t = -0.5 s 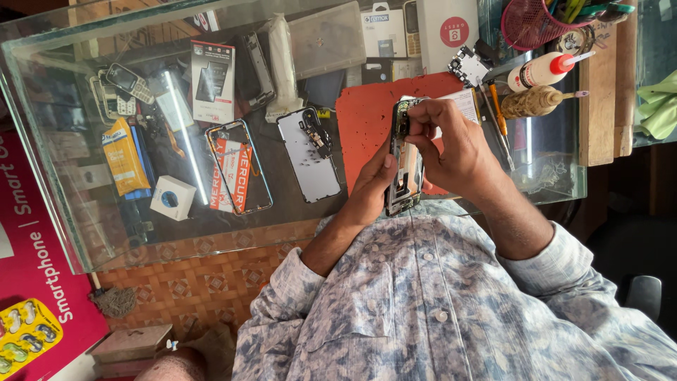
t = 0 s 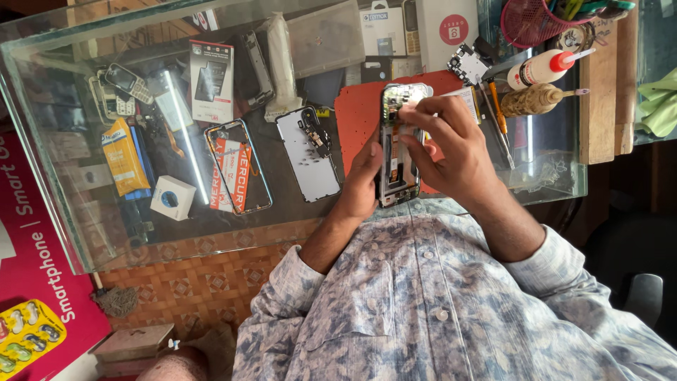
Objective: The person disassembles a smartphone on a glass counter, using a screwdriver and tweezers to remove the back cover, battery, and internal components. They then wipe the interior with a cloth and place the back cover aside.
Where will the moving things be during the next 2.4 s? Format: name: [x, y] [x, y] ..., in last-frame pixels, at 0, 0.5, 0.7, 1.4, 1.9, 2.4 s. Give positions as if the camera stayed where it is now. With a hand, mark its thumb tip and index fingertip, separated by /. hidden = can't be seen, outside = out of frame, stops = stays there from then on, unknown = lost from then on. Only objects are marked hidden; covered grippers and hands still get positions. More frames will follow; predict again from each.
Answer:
smartphone chassis frame: [402, 145] [393, 133] [379, 132] [395, 111] [438, 91] [398, 120]
phone display panel with orange flex cable: hidden hidden hidden [368, 111] [260, 137] [170, 158]
left hand: [371, 146]/[393, 117] [368, 135]/[389, 112] [357, 134]/[369, 107] [375, 139]/[359, 96] [249, 149]/[227, 124] [150, 165]/[145, 153]
right hand: [412, 135]/[409, 114] [409, 160]/[405, 154] [396, 185]/[397, 179] [404, 170]/[416, 116] [486, 124]/[445, 101] [436, 144]/[417, 125]

